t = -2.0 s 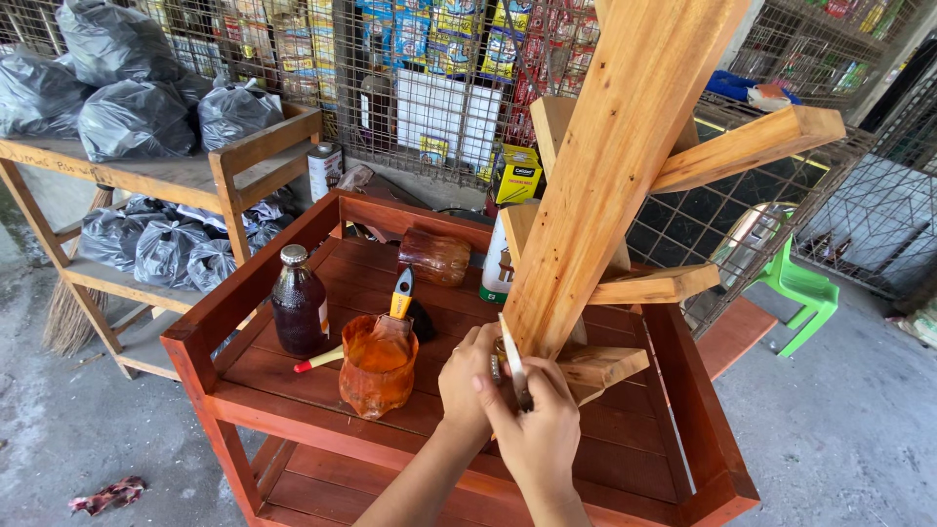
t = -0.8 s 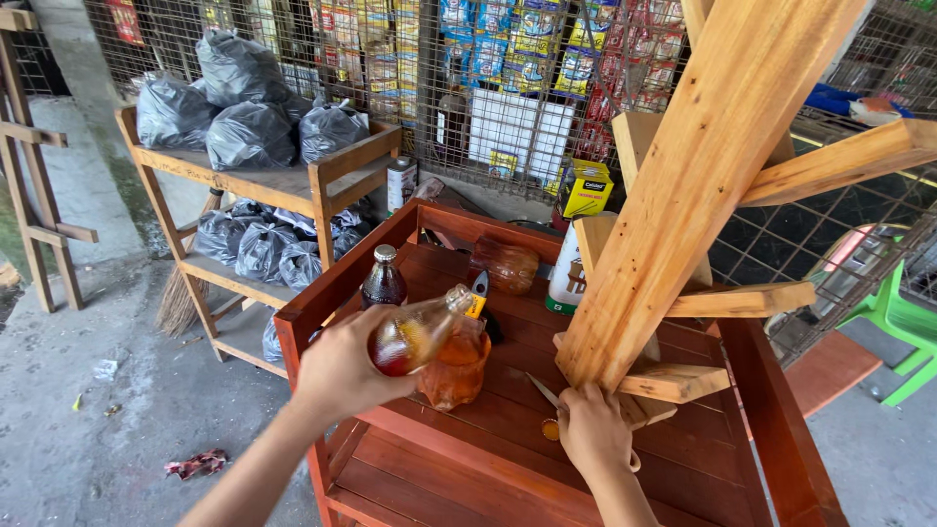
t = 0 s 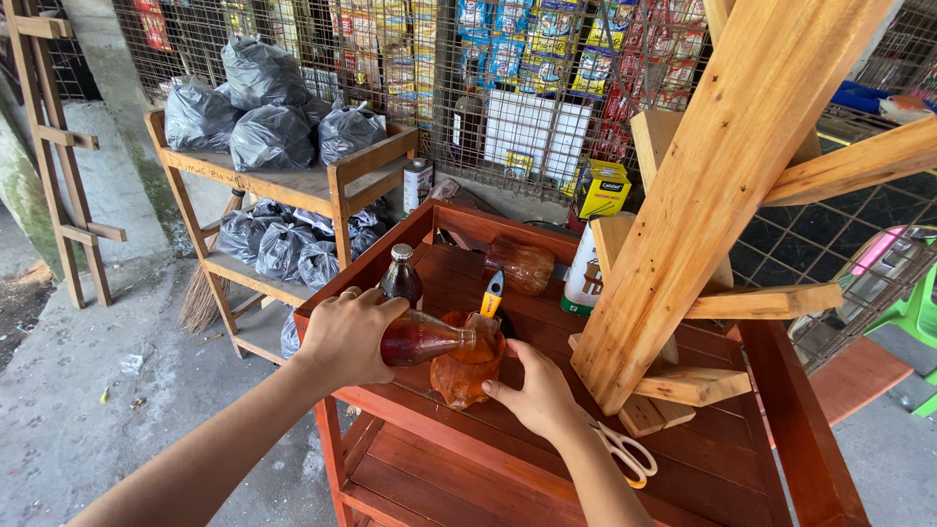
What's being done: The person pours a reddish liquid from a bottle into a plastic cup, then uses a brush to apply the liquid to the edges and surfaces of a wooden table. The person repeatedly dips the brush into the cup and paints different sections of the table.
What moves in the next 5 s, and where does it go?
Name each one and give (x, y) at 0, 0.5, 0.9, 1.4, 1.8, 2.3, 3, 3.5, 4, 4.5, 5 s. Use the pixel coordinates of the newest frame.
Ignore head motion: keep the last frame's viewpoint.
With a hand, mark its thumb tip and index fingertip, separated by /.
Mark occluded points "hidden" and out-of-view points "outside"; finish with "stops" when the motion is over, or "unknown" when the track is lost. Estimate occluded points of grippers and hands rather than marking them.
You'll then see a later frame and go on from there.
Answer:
glass varnish bottle with yellow label: (413, 338) (412, 335) (413, 335) (409, 336) (402, 333) (404, 337) (417, 345) (541, 374) (536, 386) (542, 382) (537, 393)
metal bottle cap: (563, 431) (563, 431) (563, 431) (563, 431) (563, 431) (563, 431) (563, 431) (563, 431) (563, 431) (558, 385) (552, 328)
left hand: (381, 372)/(398, 306) (377, 361)/(399, 304) (377, 361)/(400, 302) (373, 361)/(395, 302) (364, 356)/(388, 298) (373, 376)/(392, 306) (420, 350)/(428, 328) (469, 334)/(449, 302) (476, 409)/(466, 381) (534, 383)/(524, 337) (557, 381)/(522, 315)
right hand: (484, 385)/(504, 341) (481, 380)/(500, 341) (484, 381)/(501, 342) (485, 381)/(500, 340) (482, 379)/(498, 338) (485, 380)/(503, 336) (488, 359)/(496, 341) (514, 416)/(549, 371) (532, 438)/(567, 370) (580, 389)/(587, 367) (553, 338)/(558, 324)

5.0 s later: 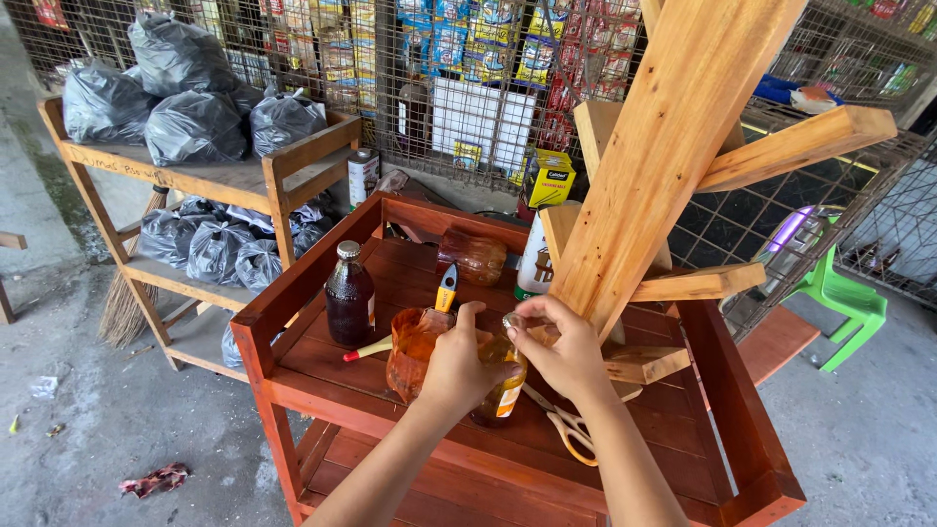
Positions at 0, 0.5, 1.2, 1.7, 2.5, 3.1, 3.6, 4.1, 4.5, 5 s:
orange-stained plastic cup: (414, 354) (414, 354) (414, 354) (416, 350) (406, 353) outside hidden hidden hidden hidden
paintbrush with yellow and black handle: (444, 300) (444, 300) (444, 300) (444, 300) (408, 300) outside hidden hidden hidden hidden
left hand: (518, 371)/(482, 309) (518, 373)/(501, 340) (508, 360)/(496, 343) (458, 354)/(424, 316) (417, 386)/(346, 334) unknown
right hand: (514, 330)/(517, 315) (505, 324)/(506, 311) (503, 326)/(507, 308) (536, 326)/(541, 302) (426, 317)/(437, 286) outside unknown

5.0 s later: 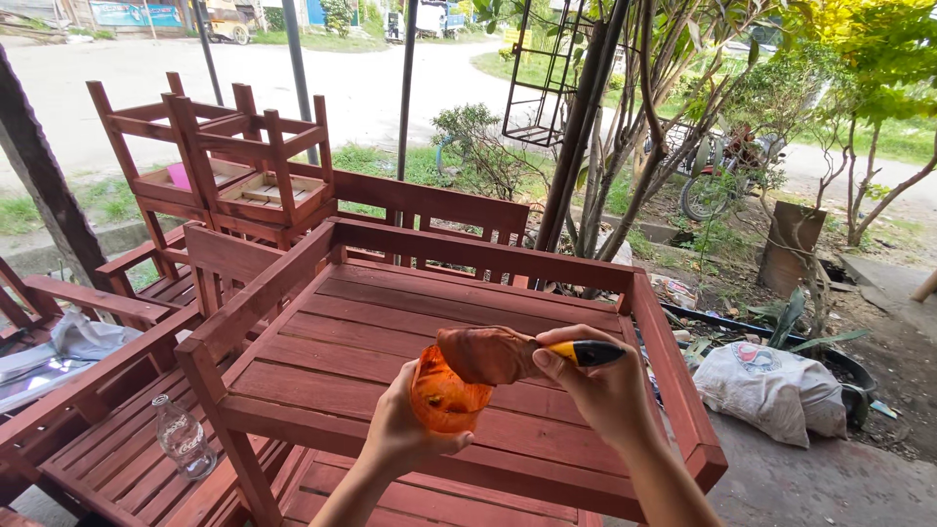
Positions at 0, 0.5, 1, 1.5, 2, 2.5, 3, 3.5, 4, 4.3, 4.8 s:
orange-stained plastic cup: (447, 392) (460, 399) (443, 398) (455, 393) (454, 390) (449, 378) (458, 383) (463, 382) (460, 381) (465, 382) (485, 389)
paintbrush with yellow and black handle: (536, 354) (503, 383) (456, 390) (466, 370) (469, 370) (460, 347) (470, 356) (488, 363) (486, 374) (494, 377) (506, 323)
left hand: (468, 436)/(438, 364) (474, 436)/(438, 355) (480, 431)/(444, 362) (472, 426)/(440, 360) (478, 425)/(443, 357) (472, 405)/(445, 351) (479, 416)/(451, 356) (483, 417)/(455, 358) (482, 414)/(460, 361) (487, 417)/(462, 362) (493, 431)/(469, 356)
right hand: (539, 357)/(540, 347) (494, 399)/(493, 387) (473, 410)/(455, 408) (466, 393)/(456, 382) (460, 386)/(460, 376) (456, 374)/(457, 361) (464, 378)/(458, 366) (500, 372)/(482, 361) (497, 397)/(484, 378) (496, 391)/(482, 376) (496, 325)/(503, 324)

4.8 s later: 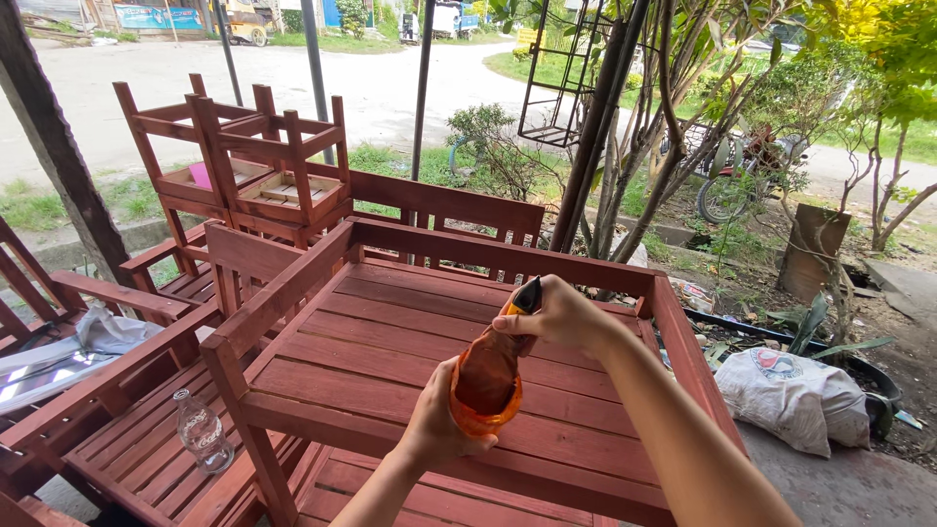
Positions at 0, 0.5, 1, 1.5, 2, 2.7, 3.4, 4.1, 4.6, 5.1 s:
orange-stained plastic cup: (485, 392) (498, 409) (503, 407) (502, 395) (489, 393) (504, 397) (502, 400) (496, 391) stops
paintbrush with yellow and black handle: (505, 325) (520, 348) (524, 344) (527, 340) (571, 363) (537, 386) (499, 374) (578, 335) (561, 362) (551, 375)
left hand: (491, 436)/(468, 358) (499, 454)/(483, 364) (497, 455)/(491, 361) (497, 448)/(491, 358) (498, 441)/(479, 359) (507, 440)/(499, 364) (503, 435)/(498, 361) (504, 436)/(485, 358) (505, 439)/(490, 351) (501, 431)/(486, 351)
right hand: (495, 327)/(503, 326) (511, 354)/(516, 353) (515, 358)/(514, 357) (506, 355)/(515, 352) (578, 357)/(578, 359) (530, 392)/(538, 385) (497, 380)/(496, 357) (581, 327)/(581, 326) (566, 350)/(565, 347) (559, 367)/(557, 363)

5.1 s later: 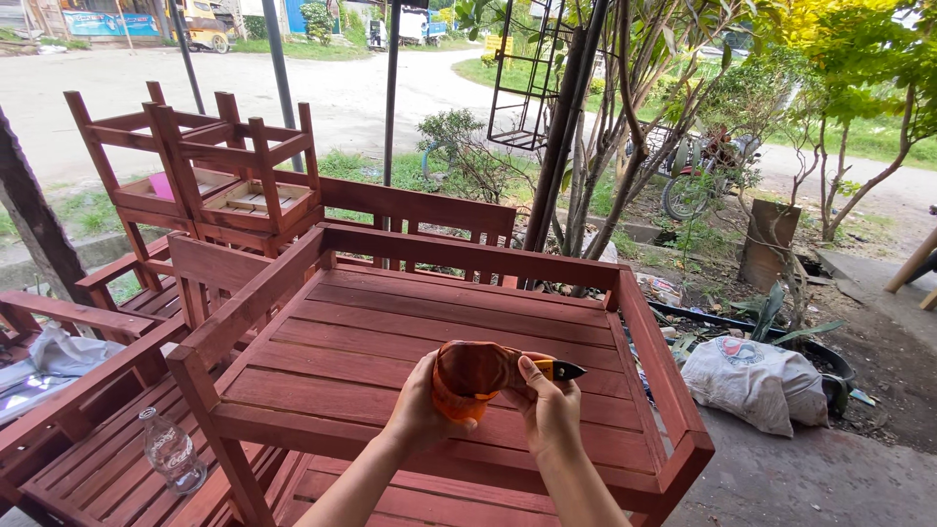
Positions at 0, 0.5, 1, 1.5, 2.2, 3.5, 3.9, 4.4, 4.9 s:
orange-stained plastic cup: (464, 385) (456, 374) (490, 372) (591, 408) (625, 422) (630, 366) (649, 367) (655, 364) (682, 337)
paintbrush with yellow and black handle: (517, 367) (542, 352) (589, 348) (770, 405) (787, 403) (749, 344) (733, 299) (718, 288) (723, 270)
left hand: (472, 423)/(455, 348) (472, 415)/(436, 331) (510, 413)/(472, 344) (618, 434)/(570, 367) (658, 449)/(595, 392) (663, 384)/(600, 349) (680, 375)/(617, 358) (686, 369)/(623, 356) (707, 333)/(653, 335)
right hand: (524, 359)/(522, 355) (550, 346)/(551, 340) (606, 341)/(606, 335) (820, 400)/(799, 397) (813, 399)/(805, 390) (773, 338)/(766, 332) (741, 294)/(735, 290) (726, 285)/(721, 282) (728, 270)/(721, 264)

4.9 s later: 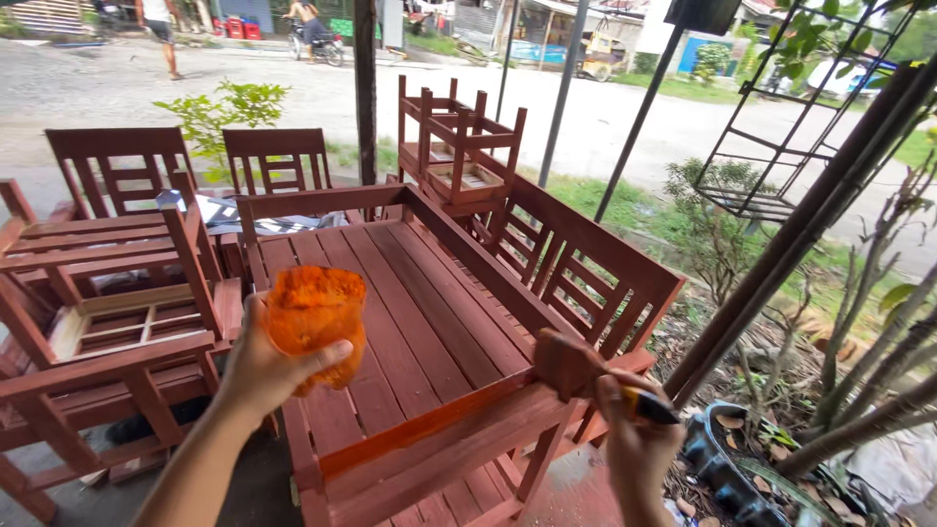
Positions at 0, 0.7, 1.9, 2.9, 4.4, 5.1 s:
orange-stained plastic cup: (315, 326) (387, 382) (607, 454) outside outside outside
paintbrush with yellow and black handle: (603, 384) (602, 368) (654, 328) (636, 359) (629, 360) (578, 374)
left hand: (346, 347)/(299, 305) (425, 414)/(360, 353) (650, 466)/(564, 425) outside/(413, 510) outside outside
right hand: (608, 386)/(611, 375) (602, 367)/(604, 361) (658, 322)/(660, 318) (645, 357)/(646, 356) (650, 358)/(646, 358) (585, 370)/(582, 356)

